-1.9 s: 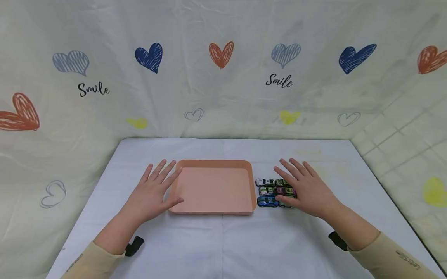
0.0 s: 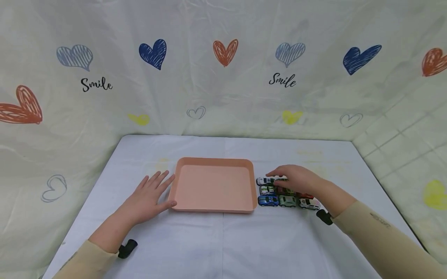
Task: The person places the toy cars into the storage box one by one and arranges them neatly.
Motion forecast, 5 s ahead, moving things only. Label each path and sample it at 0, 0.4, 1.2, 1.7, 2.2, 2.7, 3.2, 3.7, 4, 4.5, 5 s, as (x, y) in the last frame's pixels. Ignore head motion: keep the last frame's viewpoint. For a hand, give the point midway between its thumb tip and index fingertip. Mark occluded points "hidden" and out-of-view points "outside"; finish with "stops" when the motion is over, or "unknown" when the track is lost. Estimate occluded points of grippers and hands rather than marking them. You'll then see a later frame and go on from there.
white toy car: (265, 181) (265, 181) (265, 180) (263, 180) (264, 178) (265, 172) (263, 172) (245, 173) (231, 175) (214, 179) (202, 188)
right hand: (276, 181) (274, 181) (270, 181) (268, 180) (268, 178) (271, 172) (267, 171) (250, 172) (235, 174) (218, 179) (205, 187)

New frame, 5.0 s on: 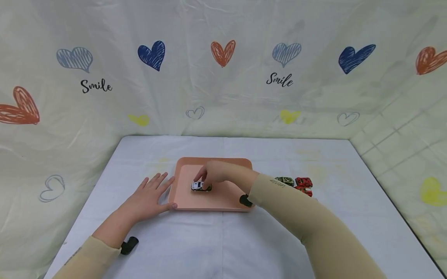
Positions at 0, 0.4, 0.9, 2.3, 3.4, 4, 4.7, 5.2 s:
white toy car: (201, 187) (197, 194) (196, 195) stops
right hand: (204, 186) (199, 194) (199, 195) (198, 195) (202, 185) (222, 179) (258, 181) (274, 183)

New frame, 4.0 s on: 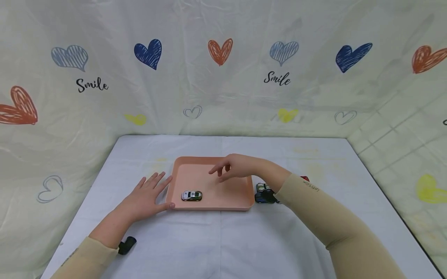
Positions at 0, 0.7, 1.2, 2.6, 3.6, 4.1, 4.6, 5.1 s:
small green and white toy car: (263, 188) (263, 188) (263, 188) (263, 187) (262, 182) (264, 173) (258, 170) (241, 168)
right hand: (220, 178) (256, 180) (271, 182) (268, 187) (266, 182) (268, 173) (261, 169) (245, 167)

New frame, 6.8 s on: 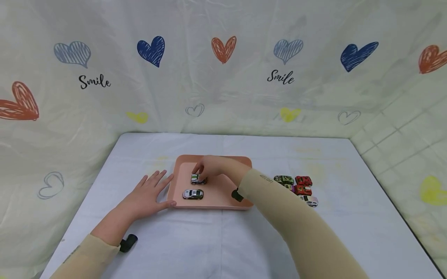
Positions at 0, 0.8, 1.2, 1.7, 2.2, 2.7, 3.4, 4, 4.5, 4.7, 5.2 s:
right hand: (201, 178) (198, 179) (199, 179) (199, 177) (203, 171) (218, 166) (249, 173) (272, 185) (271, 195) (273, 198) (273, 199)

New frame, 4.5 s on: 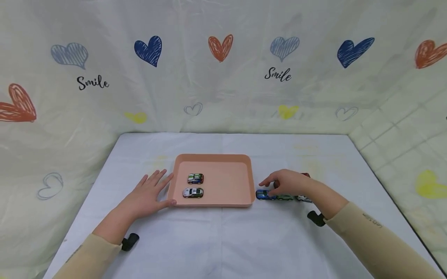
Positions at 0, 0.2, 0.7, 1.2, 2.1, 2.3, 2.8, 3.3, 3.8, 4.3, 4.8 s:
blue toy car: (265, 195) (266, 194) (265, 194) (265, 189) (268, 172) (267, 169) (257, 163) (238, 161) (219, 161) (205, 163) (199, 166)
right hand: (270, 192) (272, 195) (271, 196) (272, 190) (274, 172) (273, 169) (263, 164) (245, 162) (224, 162) (211, 163) (204, 165)

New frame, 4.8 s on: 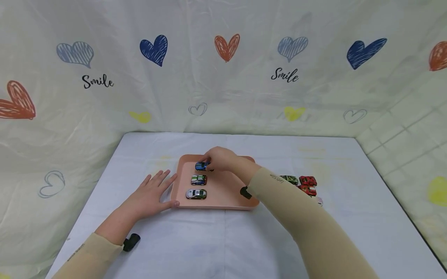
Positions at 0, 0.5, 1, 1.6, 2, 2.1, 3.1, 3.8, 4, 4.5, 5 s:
right hand: (208, 166) (207, 168) (206, 167) (206, 167) (206, 166) (205, 166) (221, 160) (247, 165) (256, 170) (278, 176) (289, 178)

